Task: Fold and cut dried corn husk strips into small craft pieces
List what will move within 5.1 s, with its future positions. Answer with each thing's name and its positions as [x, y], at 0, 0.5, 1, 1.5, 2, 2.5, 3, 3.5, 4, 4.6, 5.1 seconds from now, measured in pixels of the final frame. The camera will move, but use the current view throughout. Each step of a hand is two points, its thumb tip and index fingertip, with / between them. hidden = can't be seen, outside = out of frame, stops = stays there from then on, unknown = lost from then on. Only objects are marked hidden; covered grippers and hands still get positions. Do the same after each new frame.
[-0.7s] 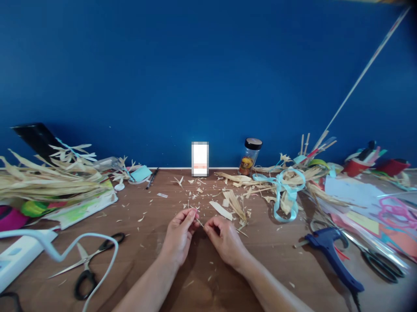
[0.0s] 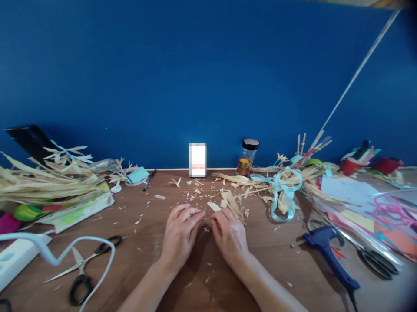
left hand: [199, 222]/[208, 214] [201, 223]/[204, 224] [204, 225]/[207, 226] [204, 225]/[207, 227] [203, 225]/[204, 228] [201, 222]/[202, 223] [203, 225]/[206, 222] [202, 226]/[205, 225] [201, 225]/[205, 224] [201, 224]/[206, 221] [207, 224]/[209, 228]
right hand: [215, 219]/[212, 223] [212, 224]/[206, 218] [212, 226]/[206, 223] [213, 227]/[208, 225] [213, 227]/[209, 226] [214, 222]/[209, 219] [209, 224]/[205, 224] [212, 222]/[208, 224] [213, 221]/[210, 225] [213, 219]/[211, 223] [215, 217]/[212, 219]

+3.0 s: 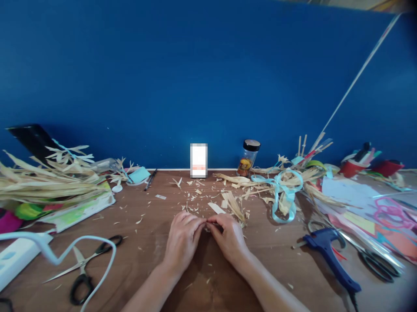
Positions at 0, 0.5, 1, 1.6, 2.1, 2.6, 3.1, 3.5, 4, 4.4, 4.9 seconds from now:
small dried corn husk strip: [207, 222] [206, 222] [206, 222] [207, 222] [207, 226] [206, 226] [205, 226] [203, 227] [204, 231] [204, 231] [210, 225]
left hand: [204, 225]/[207, 222] [203, 225]/[206, 225] [202, 225]/[206, 224] [202, 224]/[207, 221] [208, 224]/[210, 228] [207, 223]/[206, 219] [205, 220]/[205, 216] [205, 220]/[206, 219] [207, 223]/[208, 229] [208, 225]/[209, 229] [210, 225]/[212, 233]
right hand: [210, 224]/[206, 224] [213, 222]/[209, 224] [214, 221]/[211, 225] [214, 219]/[212, 223] [216, 217]/[213, 219] [212, 221]/[208, 220] [210, 223]/[205, 223] [208, 224]/[205, 225] [211, 221]/[204, 218] [209, 223]/[206, 222] [213, 218]/[211, 218]

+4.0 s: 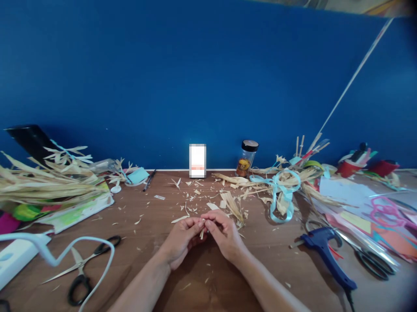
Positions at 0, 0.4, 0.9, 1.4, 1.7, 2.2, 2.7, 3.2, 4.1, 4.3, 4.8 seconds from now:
small dried corn husk strip: [203, 231] [202, 231] [208, 224] [209, 224] [208, 219] [204, 214] [202, 215] [201, 213] [196, 210] stops
left hand: [205, 223]/[207, 229] [206, 224]/[208, 229] [209, 225]/[210, 232] [208, 225]/[213, 229] [207, 224]/[209, 230] [204, 220]/[205, 226] [203, 220]/[204, 223] [203, 219]/[204, 221] [199, 215]/[201, 216] stops
right hand: [209, 221]/[202, 217] [207, 223]/[204, 222] [211, 218]/[209, 218] [213, 215]/[211, 219] [214, 214]/[212, 212] [218, 211]/[217, 207] [215, 214]/[215, 206] [216, 216]/[216, 206] [219, 222]/[219, 232] [221, 217]/[224, 226] [222, 216]/[229, 223]

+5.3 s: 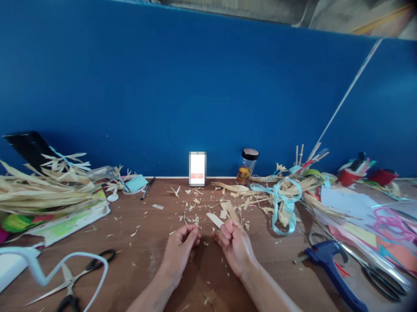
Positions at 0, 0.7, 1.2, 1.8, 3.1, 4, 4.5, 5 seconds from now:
small dried corn husk strip: [197, 222] [206, 230] [207, 233] [207, 235] [202, 230] [208, 232] stops
left hand: [199, 228]/[201, 229] [205, 236]/[207, 244] [207, 237]/[210, 245] [207, 237]/[210, 246] [196, 229]/[199, 232] [204, 238]/[210, 231] [203, 238]/[208, 236] [202, 234]/[207, 236]
right hand: [225, 226]/[231, 233] [222, 231]/[222, 235] [211, 233]/[205, 227] [211, 230]/[209, 234] [209, 232]/[207, 231] [213, 233]/[210, 236] [214, 231]/[210, 235] [214, 230]/[210, 233]

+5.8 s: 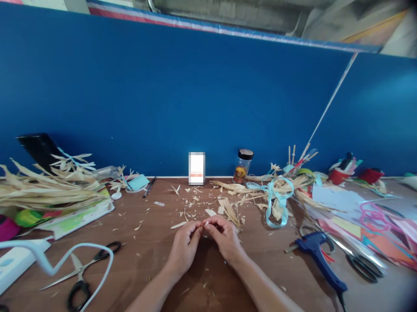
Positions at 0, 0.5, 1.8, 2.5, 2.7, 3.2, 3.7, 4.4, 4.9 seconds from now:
left hand: [203, 227]/[209, 231] [202, 226]/[206, 222] [203, 227]/[205, 226] [204, 227]/[205, 231] [205, 227]/[204, 229] [204, 226]/[204, 226] [204, 227]/[205, 222] stops

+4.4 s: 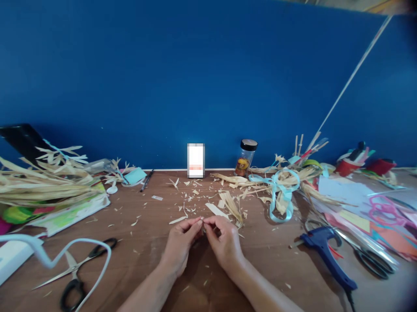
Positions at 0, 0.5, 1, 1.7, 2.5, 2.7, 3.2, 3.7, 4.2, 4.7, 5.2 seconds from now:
left hand: [203, 222]/[204, 220] [202, 222]/[204, 217] [201, 219]/[203, 222] [206, 227]/[206, 235] [206, 228]/[203, 237] [205, 226]/[203, 235] [205, 225]/[206, 230] [204, 229]/[207, 232] [203, 224]/[206, 230] [205, 226]/[208, 230] [205, 226]/[207, 236]

